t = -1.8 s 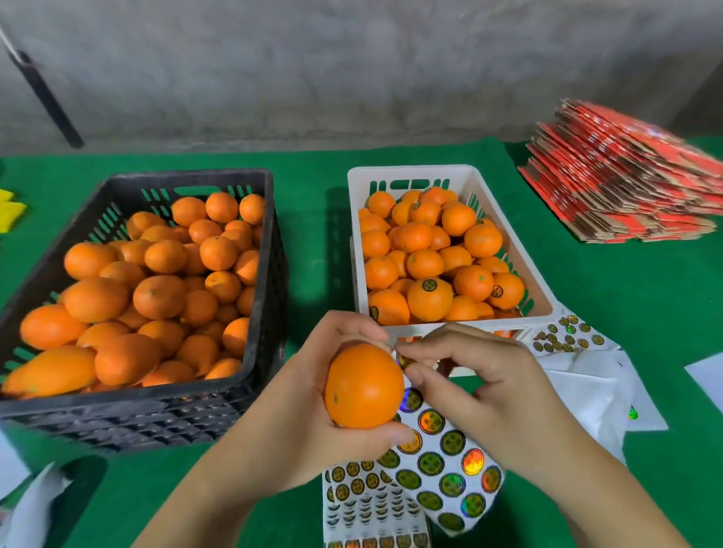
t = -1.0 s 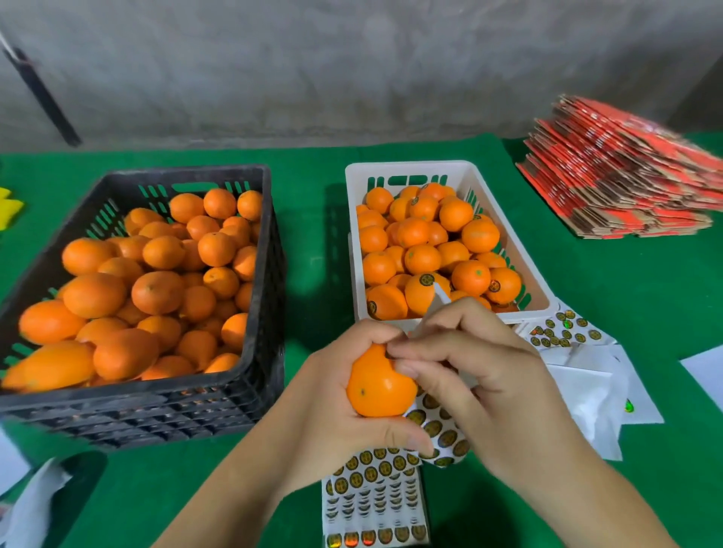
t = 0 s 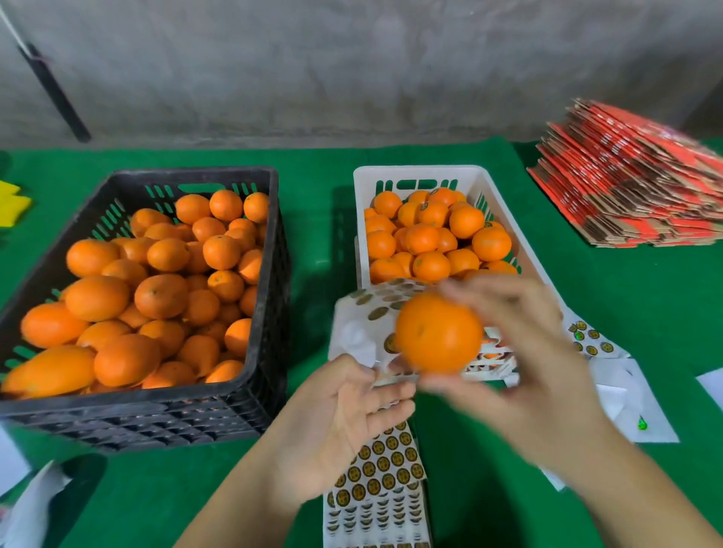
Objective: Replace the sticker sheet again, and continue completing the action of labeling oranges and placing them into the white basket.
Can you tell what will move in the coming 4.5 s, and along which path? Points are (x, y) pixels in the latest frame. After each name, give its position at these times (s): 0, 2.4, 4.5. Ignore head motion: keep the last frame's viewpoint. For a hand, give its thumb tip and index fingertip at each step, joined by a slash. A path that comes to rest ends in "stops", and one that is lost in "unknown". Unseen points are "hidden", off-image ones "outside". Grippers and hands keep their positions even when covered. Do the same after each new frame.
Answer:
white sheet of holographic stickers: (371, 322) (383, 318) (349, 337)
left hand: (381, 380)/(405, 366) (359, 423)/(333, 362) (305, 309)/(320, 334)
right hand: (419, 384)/(439, 278) (431, 342)/(441, 297) (366, 369)/(368, 305)

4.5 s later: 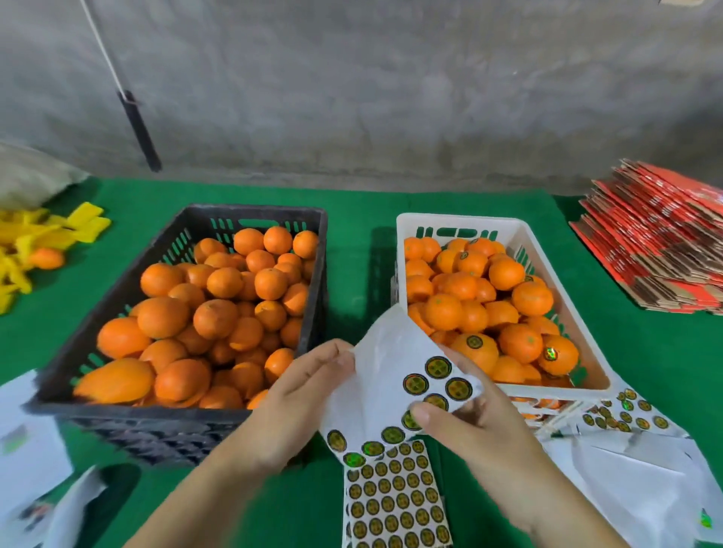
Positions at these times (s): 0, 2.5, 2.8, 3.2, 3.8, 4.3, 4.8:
white sheet of holographic stickers: (393, 384) (421, 432) (451, 430) (446, 355) (420, 331) (386, 410) (373, 403)
orange: hidden (347, 408) (360, 408) (379, 410) (395, 430) (495, 294) (495, 294)
left hand: (355, 353)/(364, 378) (373, 439)/(365, 381) (405, 459)/(378, 378) (434, 449)/(399, 370) outside/(398, 415) (351, 369)/(360, 376) (217, 385)/(207, 343)
right hand: (408, 419)/(413, 355) (462, 387)/(466, 378) (501, 359)/(507, 355) (388, 439)/(386, 419) (388, 476)/(395, 379) (507, 310)/(513, 284) (438, 394)/(427, 364)

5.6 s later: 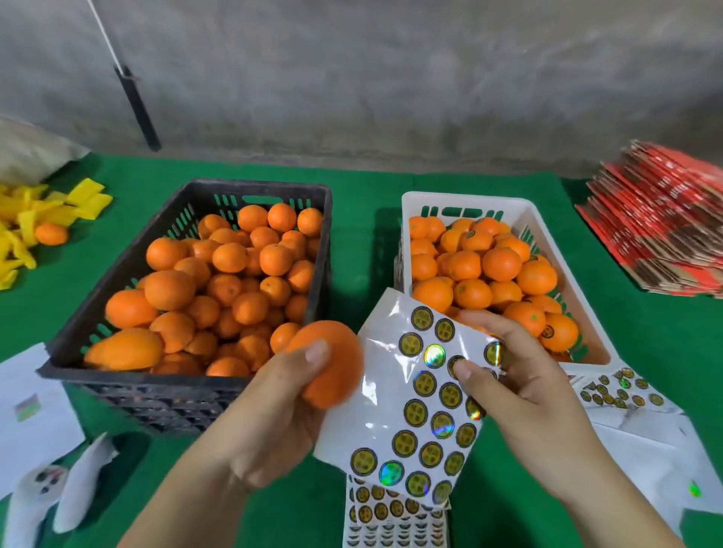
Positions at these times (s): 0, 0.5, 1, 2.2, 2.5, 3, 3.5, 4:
white sheet of holographic stickers: (409, 395) (429, 428) (430, 461) (419, 461) (432, 354) (395, 409) (387, 381) (411, 402)
orange: (324, 363) (367, 398) (379, 420) (376, 399) (373, 432) (494, 256) (431, 261) (431, 261)
left hand: (337, 371)/(373, 347) (415, 426)/(383, 349) (430, 463)/(402, 371) (424, 430)/(395, 365) (359, 349)/(395, 357) (367, 376)/(370, 359) (327, 337)/(327, 303) (215, 340)/(210, 312)
right hand: (456, 365)/(457, 317) (428, 379)/(438, 348) (443, 398)/(459, 434) (407, 448)/(397, 371) (371, 488)/(385, 383) (486, 281)/(514, 227) (414, 364)/(398, 343) (448, 375)/(439, 344)

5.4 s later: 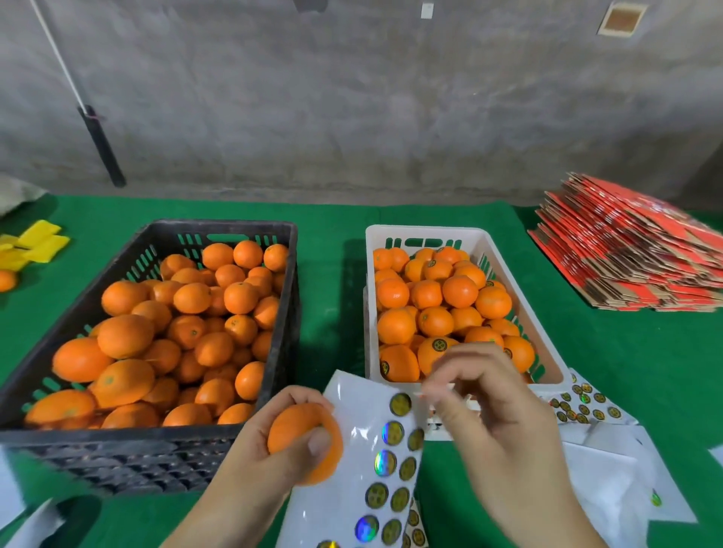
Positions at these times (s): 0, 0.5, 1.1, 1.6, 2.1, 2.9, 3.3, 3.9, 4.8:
white sheet of holographic stickers: (361, 458) (346, 421) (331, 382) (345, 422) (351, 418) (345, 450) (338, 511) (326, 508) (333, 527)
orange: (305, 442) (336, 427) (370, 410) (484, 311) stops
orange: (124, 382) (124, 382) (124, 382) (124, 382) (127, 378) (256, 489) outside (237, 535) (266, 499)
right hand: (419, 391)/(426, 393) (320, 424)/(315, 419) (357, 434)/(372, 377) (355, 424)/(347, 392) (360, 409)/(352, 383) (372, 422)/(393, 365) (392, 452)/(385, 395) (384, 467)/(374, 426) (380, 505)/(356, 460)

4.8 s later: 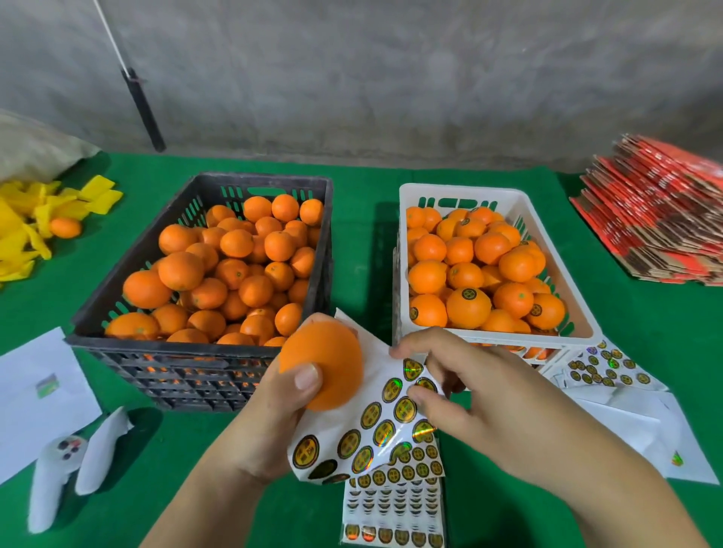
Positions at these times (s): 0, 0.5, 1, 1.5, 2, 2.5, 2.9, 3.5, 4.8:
white sheet of holographic stickers: (371, 409) (383, 410) (377, 413) (376, 420) (398, 411) (401, 337) (395, 462) (389, 373) (369, 383)
orange: (321, 364) (342, 376) (339, 373) (337, 376) (356, 390) (383, 390) (385, 385) (444, 248) (444, 248)
left hand: (338, 336)/(364, 308) (354, 394)/(371, 340) (358, 425)/(373, 346) (359, 379)/(363, 329) (381, 402)/(377, 351) (421, 420)/(399, 361) (411, 382)/(411, 360) (369, 351)/(380, 332) (339, 327)/(365, 320)
right hand: (411, 398)/(391, 359) (411, 395)/(407, 371) (418, 372)/(409, 342) (422, 373)/(399, 360) (425, 392)/(419, 369) (433, 345)/(417, 344) (381, 437)/(374, 341) (440, 271)/(451, 235) (403, 323)/(405, 300)

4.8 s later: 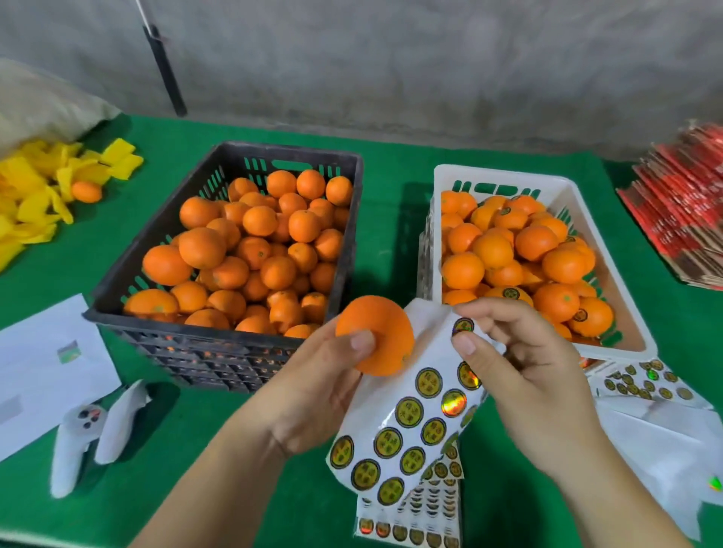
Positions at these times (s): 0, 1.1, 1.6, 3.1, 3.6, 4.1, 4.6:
white sheet of holographic stickers: (412, 401) (433, 339) (436, 334) hidden (414, 371) (434, 425) (426, 398)
orange: (374, 334) (395, 351) (418, 382) hidden hidden hidden hidden
orange: (278, 272) (278, 272) (278, 272) (303, 255) (316, 258) (367, 362) (375, 355)
left hand: (384, 339)/(402, 322) (435, 391)/(404, 316) (451, 419)/(427, 341) (314, 262)/(309, 241) (334, 230)/(322, 240) (379, 374)/(402, 346) (388, 352)/(417, 333)
right hand: (456, 337)/(461, 310) (489, 325)/(493, 309) (426, 362)/(420, 336) unknown

